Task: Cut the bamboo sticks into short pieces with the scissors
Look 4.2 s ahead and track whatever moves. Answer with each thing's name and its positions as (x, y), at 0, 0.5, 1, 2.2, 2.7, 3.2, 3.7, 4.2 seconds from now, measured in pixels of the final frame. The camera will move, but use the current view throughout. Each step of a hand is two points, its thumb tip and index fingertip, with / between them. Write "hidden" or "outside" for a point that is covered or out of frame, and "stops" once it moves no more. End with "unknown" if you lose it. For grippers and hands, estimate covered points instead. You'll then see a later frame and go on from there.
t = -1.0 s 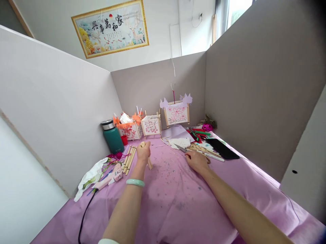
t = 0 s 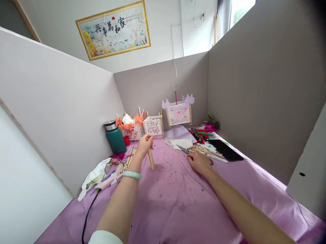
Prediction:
gold-handled scissors: (187, 152) (186, 152) (189, 152) (183, 156) (201, 166) (205, 166) stops
black smartphone: (226, 150) (226, 150) (226, 150) (226, 150) (226, 150) (224, 146) (229, 154) (248, 170)
left hand: (155, 136)/(153, 139) (148, 133)/(149, 140) (151, 133)/(150, 140) (153, 135)/(152, 141) (154, 135)/(153, 142) (155, 136)/(154, 142) (155, 137)/(154, 143) (152, 137)/(151, 144)
right hand: (189, 157)/(187, 158) (187, 154)/(188, 156) (190, 154)/(191, 153) (187, 156)/(186, 152) (206, 161)/(207, 162) (224, 154)/(236, 152) (235, 160)/(249, 156) (249, 178)/(268, 175)

